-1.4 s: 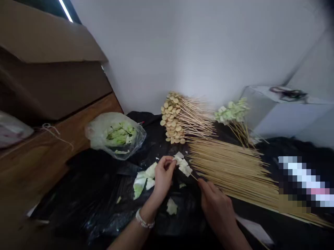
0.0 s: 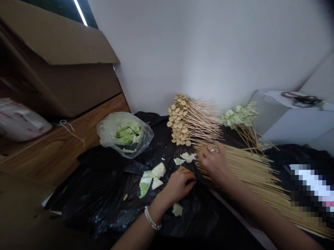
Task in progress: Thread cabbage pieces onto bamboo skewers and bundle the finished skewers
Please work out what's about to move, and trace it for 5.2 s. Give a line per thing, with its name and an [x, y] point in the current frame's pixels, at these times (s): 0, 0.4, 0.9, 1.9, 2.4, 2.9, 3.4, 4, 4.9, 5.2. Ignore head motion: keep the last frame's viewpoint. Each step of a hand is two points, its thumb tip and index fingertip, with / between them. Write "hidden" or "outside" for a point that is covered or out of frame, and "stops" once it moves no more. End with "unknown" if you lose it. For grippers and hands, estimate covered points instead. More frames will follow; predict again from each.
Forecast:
bamboo skewer with cabbage pieces: [195, 159] [199, 159] [202, 164] [204, 169] [201, 170] [199, 172] [198, 172] [197, 173] [194, 169] [192, 171]
left hand: [195, 183]/[198, 182] [196, 177]/[196, 181] [179, 168]/[182, 161] [181, 163]/[183, 162] [179, 159]/[177, 157] [182, 160]/[181, 158] [183, 162]/[181, 159] [184, 163]/[183, 160] [189, 166]/[189, 167] [186, 163]/[187, 165]
right hand: [205, 157]/[203, 158] [215, 162]/[209, 160] [218, 167]/[211, 164] [222, 176]/[214, 170] [220, 184]/[209, 175] [216, 183]/[207, 175] [215, 185]/[206, 176] [212, 187]/[204, 177] [206, 183]/[199, 174] [206, 187]/[197, 177]

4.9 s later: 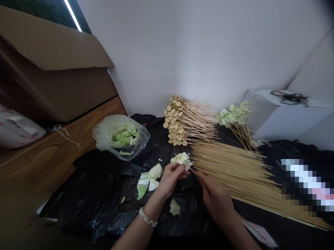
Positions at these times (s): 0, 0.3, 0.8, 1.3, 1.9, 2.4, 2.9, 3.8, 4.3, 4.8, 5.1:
bamboo skewer with cabbage pieces: [190, 169] [189, 171] [189, 171] [186, 171] [211, 130] [242, 121] hidden hidden hidden hidden hidden
left hand: [185, 165]/[185, 167] [183, 163]/[184, 165] [184, 164]/[185, 165] [177, 159]/[179, 160] [181, 162]/[183, 160] [179, 161]/[182, 160] [178, 161]/[182, 160] [180, 162]/[183, 161] [179, 161]/[183, 162] [164, 160]/[164, 158] [158, 174]/[156, 170]
right hand: [202, 181]/[195, 173] [203, 186]/[194, 176] [199, 182]/[190, 177] [205, 193]/[196, 187] [234, 173]/[229, 175] [253, 136]/[251, 129] unknown

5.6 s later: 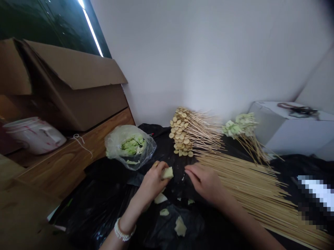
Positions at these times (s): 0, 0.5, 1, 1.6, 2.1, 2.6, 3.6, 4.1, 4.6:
thick pale cabbage chunk: [167, 173] [187, 161] [185, 165] [187, 165] [187, 165] [184, 164] [185, 165] [190, 165] [187, 164]
torn white cabbage piece: hidden hidden hidden hidden hidden hidden [175, 161] [176, 174] [178, 175]
left hand: [167, 177]/[170, 170] [186, 169]/[184, 154] [186, 171]/[185, 162] [182, 165]/[186, 161] [180, 163]/[184, 160] [185, 169]/[185, 160] [176, 158]/[177, 159] [180, 168]/[181, 172] unknown
right hand: [189, 171]/[185, 172] [189, 160]/[185, 157] [188, 164]/[185, 159] [186, 165]/[186, 161] [187, 165]/[186, 161] [185, 167]/[184, 161] [189, 164]/[185, 162] [194, 160]/[185, 162] [188, 165]/[186, 158]

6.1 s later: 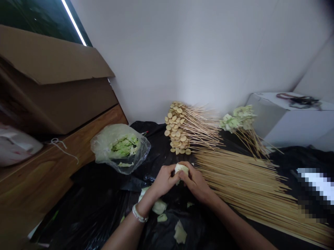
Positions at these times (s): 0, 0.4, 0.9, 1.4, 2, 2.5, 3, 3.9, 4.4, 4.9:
thick pale cabbage chunk: [182, 170] [181, 171] [181, 172] [181, 172] [188, 166] [187, 163] [179, 169] stops
squarish pale cabbage piece: hidden hidden hidden hidden [176, 166] [175, 180] [173, 195] stops
left hand: [183, 172]/[183, 176] [182, 169]/[183, 177] [181, 170]/[180, 180] [179, 168]/[177, 182] [175, 163]/[179, 180] [178, 171]/[173, 176] [183, 171]/[181, 167] [180, 167]/[178, 169] [178, 168]/[180, 170] [181, 171]/[179, 166]
right hand: [180, 171]/[177, 167] [180, 168]/[177, 167] [183, 166]/[178, 170] [185, 165]/[181, 174] [190, 159]/[184, 179] [192, 158]/[183, 158] [182, 166]/[176, 161] [177, 175]/[175, 162] [178, 176]/[175, 162] [179, 175]/[178, 160]

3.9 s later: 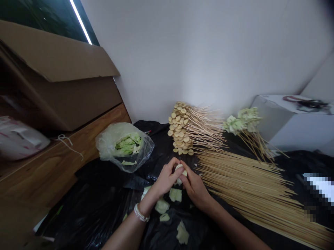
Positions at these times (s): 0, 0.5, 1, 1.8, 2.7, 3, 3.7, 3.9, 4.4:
thick pale cabbage chunk: [182, 172] [182, 171] [182, 169] [183, 171] [190, 167] [189, 164] [187, 168] stops
left hand: [183, 167]/[181, 169] [182, 168]/[183, 170] [184, 171]/[183, 166] [185, 169]/[185, 172] [173, 156]/[175, 163] [179, 163]/[178, 171] [185, 170]/[188, 166] [183, 170]/[186, 170] [181, 164]/[182, 169]
right hand: [181, 175]/[178, 161] [182, 176]/[178, 162] [182, 175]/[181, 160] [183, 173]/[179, 165] [192, 165]/[185, 164] [191, 161]/[185, 160] [186, 166]/[181, 163] [187, 166]/[181, 163] [190, 165]/[182, 165]

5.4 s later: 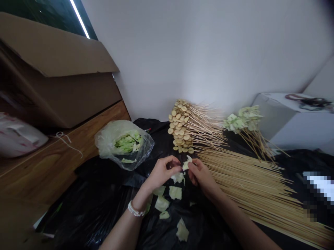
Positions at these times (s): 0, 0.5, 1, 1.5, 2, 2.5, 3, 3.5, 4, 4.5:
thick pale cabbage chunk: [187, 163] [184, 165] [184, 173] [184, 172] [187, 173] [187, 171] [188, 167] [177, 165] [177, 165] hidden
small cabbage core piece: hidden hidden hidden hidden hidden hidden [174, 164] [166, 160] [163, 153] [174, 157]
left hand: [182, 168]/[181, 167] [183, 165]/[180, 171] [187, 172]/[184, 179] [187, 171]/[182, 180] [184, 165]/[180, 176] [187, 171]/[183, 181] [177, 159]/[181, 162] [177, 160]/[174, 162] [167, 153]/[166, 152] [179, 161]/[175, 157]
right hand: [187, 162]/[188, 164] [187, 163]/[186, 173] [187, 162]/[187, 179] [188, 163]/[188, 180] [181, 178]/[186, 175] [191, 158]/[192, 179] [193, 157]/[183, 172] [206, 160]/[205, 164] [213, 168]/[211, 171] [201, 163]/[198, 165]

